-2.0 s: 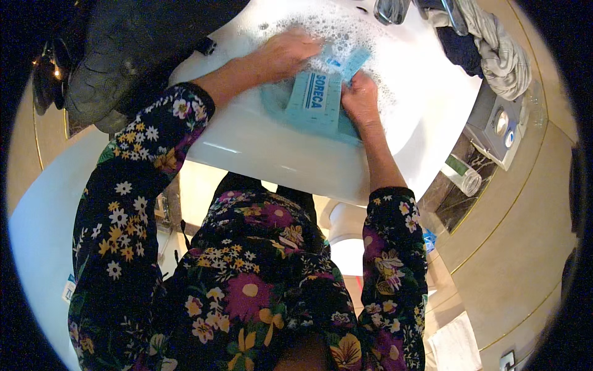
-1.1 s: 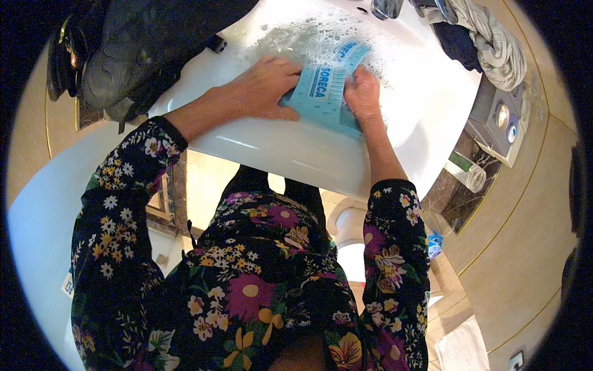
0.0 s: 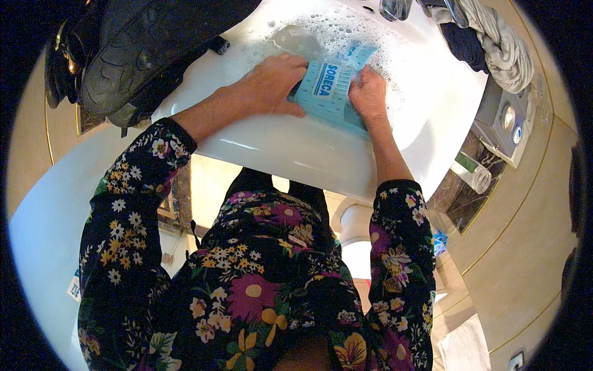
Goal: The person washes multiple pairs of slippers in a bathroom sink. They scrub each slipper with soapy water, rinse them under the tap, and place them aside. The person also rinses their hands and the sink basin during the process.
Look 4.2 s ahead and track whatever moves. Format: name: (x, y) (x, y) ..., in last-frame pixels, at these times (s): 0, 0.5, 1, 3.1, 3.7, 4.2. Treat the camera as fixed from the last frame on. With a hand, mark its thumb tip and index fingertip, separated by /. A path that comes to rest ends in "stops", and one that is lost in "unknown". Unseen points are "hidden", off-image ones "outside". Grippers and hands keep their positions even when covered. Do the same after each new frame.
left hand: (298, 109)/(306, 80) (298, 107)/(299, 81) (318, 55)/(301, 46) (323, 68)/(329, 24) (323, 67)/(327, 26) (323, 68)/(327, 30)
right hand: (346, 77)/(353, 71) (343, 79)/(352, 69) (340, 77)/(348, 71) (366, 95)/(369, 87) (370, 107)/(372, 102) (351, 119)/(356, 120)

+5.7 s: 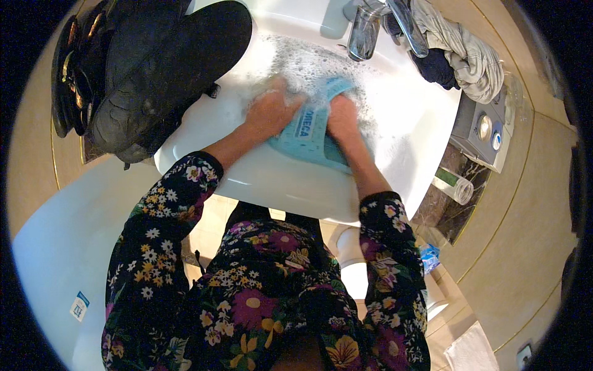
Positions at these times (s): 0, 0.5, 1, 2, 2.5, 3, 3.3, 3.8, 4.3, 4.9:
pair of light blue slippers: (313, 122) (310, 118) (326, 137) (399, 163) (405, 162) (399, 162) (392, 157) (378, 149) (315, 126) outside
left hand: (298, 99)/(275, 82) (283, 84)/(282, 76) (296, 92)/(288, 67) (383, 151)/(383, 103) (368, 177)/(352, 117) (364, 183)/(348, 114) (356, 161)/(341, 111) (298, 141)/(297, 118) (271, 141)/(271, 122) (216, 156)/(215, 132)
right hand: (313, 106)/(323, 103) (314, 119)/(313, 108) (323, 144)/(323, 128) (403, 154)/(385, 137) (402, 167)/(386, 149) (399, 168)/(382, 151) (400, 163)/(383, 147) (394, 145)/(387, 135) (337, 116)/(327, 105) outside

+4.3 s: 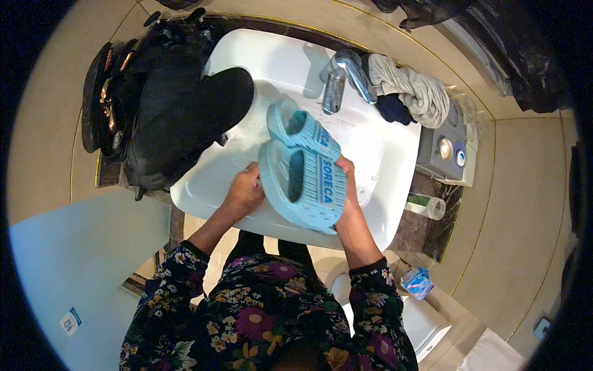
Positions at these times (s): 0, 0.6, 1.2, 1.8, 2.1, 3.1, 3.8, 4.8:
pair of light blue slippers: (304, 165) (286, 49) (278, 73) stops
black strap sandal: (190, 122) (190, 122) (192, 124) (262, 148) (287, 171) (309, 149) (304, 155) (332, 142)
black strap sandal: (167, 83) (167, 83) (167, 83) (167, 83) (167, 83) (174, 109) (220, 179) (300, 176)
left hand: (270, 182)/(269, 168) (229, 191)/(229, 172) (155, 145)/(136, 127) (264, 227)/(267, 195) (216, 165)/(212, 147) (180, 143)/(145, 113) (197, 192)/(228, 164) (290, 179)/(296, 137)
right hand: (319, 157)/(312, 150) (305, 37)/(305, 38) (243, 122)/(248, 120) (269, 151)/(266, 142) (292, 155)/(285, 163) (324, 150)/(327, 147) (319, 153)/(320, 142) (314, 174)/(329, 153)

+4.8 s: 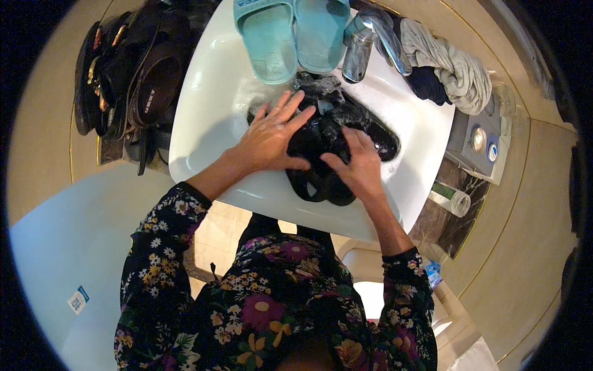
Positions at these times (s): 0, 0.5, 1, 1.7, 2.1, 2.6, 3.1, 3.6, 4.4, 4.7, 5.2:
black strap sandal: (352, 116) (357, 109) (324, 110) (312, 105) (315, 104) (296, 112) (332, 104) (309, 128) (313, 92) (315, 85) (296, 115)
black strap sandal: (313, 153) (320, 146) (305, 159) (311, 154) (308, 161) (298, 165) (307, 157) (296, 161) (308, 149) (312, 150) (296, 177)
left hand: (302, 156)/(310, 108) (318, 112)/(299, 94) (304, 143)/(298, 129) (314, 129)/(292, 114) (318, 131)/(288, 132) (312, 136)/(284, 136) (309, 108)/(296, 115) (283, 143)/(288, 132) (292, 112)/(274, 120) (286, 111)/(276, 116) (282, 125)/(272, 129)
right hand: (329, 152)/(348, 129) (329, 117)/(340, 124) (331, 132)/(342, 112) (326, 109)/(338, 97) (337, 116)/(351, 105) (315, 155)/(334, 105) (335, 112)/(348, 105) (319, 177)/(338, 125) (320, 121)/(330, 92) (322, 107)/(336, 88) (330, 140)/(341, 121)

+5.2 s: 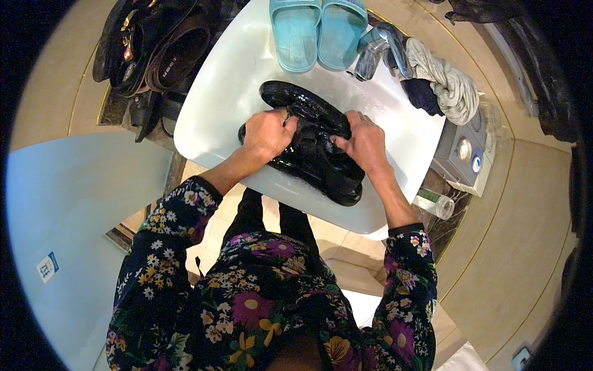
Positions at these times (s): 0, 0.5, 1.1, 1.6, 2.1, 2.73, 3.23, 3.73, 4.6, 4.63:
black strap sandal: (310, 109) (333, 65) (324, 3) (314, 1) outside outside (322, 4) (339, 31) stops
black strap sandal: (308, 162) (278, 136) (266, 24) (273, 30) (259, 14) (211, 5) stops
black sandal with shiny gold straps: (114, 39) (114, 39) (114, 39) (114, 39) (114, 39) (114, 39) (127, 27) (102, 38) (315, 125) (320, 125)
left hand: (294, 118)/(282, 121) (303, 65)/(273, 64) outside outside (257, 21)/(244, 17) outside (129, 47)/(111, 50) (87, 51)/(91, 50) (100, 55)/(96, 48) (97, 51)/(92, 44)
right hand: (336, 138)/(348, 121) (337, 110)/(363, 94) (332, 13)/outside (296, 29)/outside (311, 39)/outside (311, 28)/outside (330, 32)/outside (267, 55)/(268, 36) (319, 138)/(318, 123) (319, 139)/(321, 123)

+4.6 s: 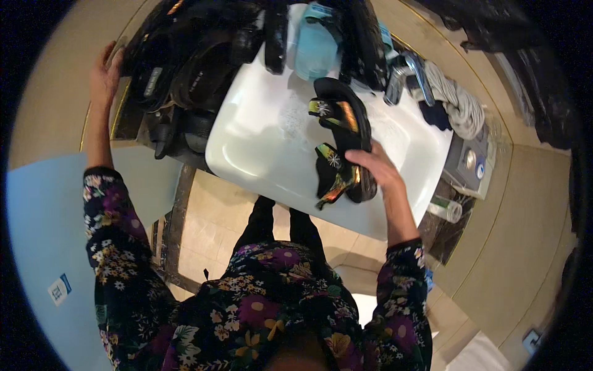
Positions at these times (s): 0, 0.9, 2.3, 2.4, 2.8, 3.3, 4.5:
black sandal with shiny gold straps: (345, 139) (354, 138) (359, 154) (359, 150) (363, 149) (360, 137) (371, 150)
black sandal with shiny gold straps: (148, 30) (165, 20) (320, 123) (315, 119) (317, 132) (304, 136) (309, 145)
left hand: (120, 50)/(114, 42) (144, 44)/(133, 39) (305, 146)/(294, 111) (311, 141)/(295, 111) (321, 112)/(308, 126) (305, 129)/(285, 121) (311, 123)/(300, 129)
right hand: (346, 154)/(346, 137) (338, 146)/(354, 117) (358, 157)/(359, 140) (358, 155)/(359, 138) (360, 153)/(378, 129) (347, 152)/(368, 124) (368, 138)/(385, 134)

